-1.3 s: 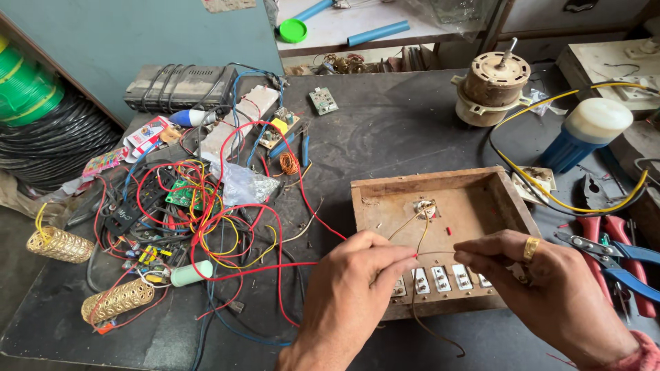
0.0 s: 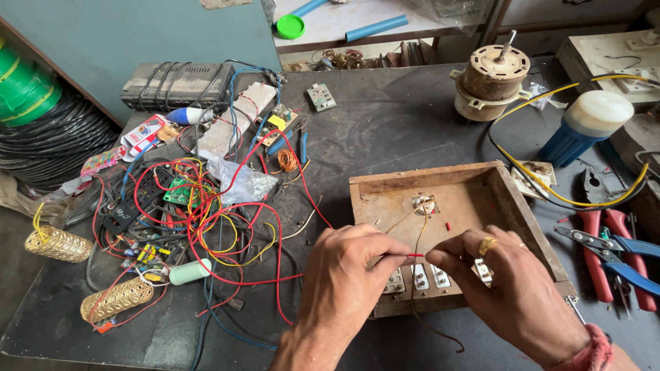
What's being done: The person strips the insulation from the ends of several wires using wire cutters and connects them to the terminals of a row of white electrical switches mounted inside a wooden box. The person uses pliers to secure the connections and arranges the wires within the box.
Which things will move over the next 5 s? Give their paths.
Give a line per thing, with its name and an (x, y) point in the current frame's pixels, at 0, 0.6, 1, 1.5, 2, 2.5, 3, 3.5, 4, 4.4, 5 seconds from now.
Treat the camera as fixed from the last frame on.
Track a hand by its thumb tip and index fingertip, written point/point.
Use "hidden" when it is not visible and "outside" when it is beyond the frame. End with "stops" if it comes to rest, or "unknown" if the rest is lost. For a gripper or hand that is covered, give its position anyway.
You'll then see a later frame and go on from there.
long red wire: (289, 277) (276, 280) (277, 282) (274, 282) (279, 281) (275, 284) (280, 284) (279, 288) stops
left hand: (404, 259)/(402, 251) (389, 253)/(385, 247) (388, 249)/(386, 245) (387, 249)/(383, 243) (390, 249)/(391, 243) (390, 251)/(386, 244) (397, 255)/(393, 250) stops
right hand: (437, 266)/(443, 259) (456, 258)/(451, 251) (459, 243)/(468, 263) (450, 265)/(445, 252) (460, 241)/(465, 265) (454, 269)/(445, 243) (461, 240)/(468, 260) (449, 267)/(443, 244) (443, 248)/(452, 270) (465, 244)/(448, 237) (459, 233)/(477, 266)

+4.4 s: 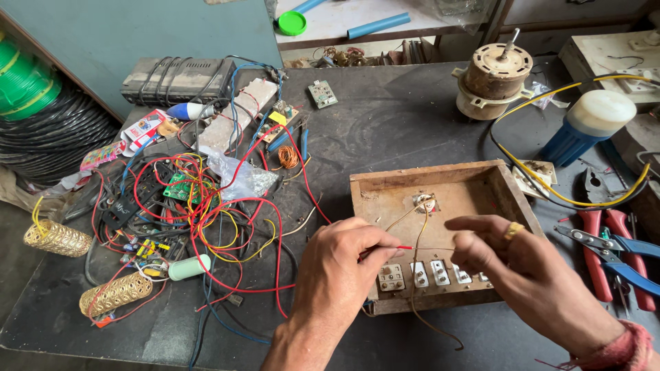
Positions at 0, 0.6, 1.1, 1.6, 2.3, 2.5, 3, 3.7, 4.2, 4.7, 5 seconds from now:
long red wire: (283, 288) (282, 289) (281, 291) (282, 293) (235, 302) (230, 306) (264, 299) (253, 316) (245, 318) (250, 324) (251, 326)
pair of thin yellow-brown lead wires: (419, 237) (419, 237) (419, 237) (419, 237) (377, 241) (368, 237) (362, 175) (348, 206) stops
left hand: (396, 251)/(393, 244) (397, 253)/(394, 246) (396, 252)/(392, 244) (397, 254)/(395, 246) (346, 209)/(338, 199) (343, 206)/(336, 196) (395, 242)/(403, 233) (398, 269)/(397, 260) (396, 282)/(399, 271) (400, 283)/(404, 274) (398, 279)/(400, 270)
right hand: (465, 242)/(448, 235) (459, 232)/(477, 265) (447, 258)/(445, 252) (461, 236)/(472, 258) (416, 246)/(401, 230) (393, 224)/(388, 207) (386, 165)/(386, 125) (463, 269)/(459, 265) (449, 284)/(462, 288) (450, 272)/(473, 296) (444, 269)/(467, 292)

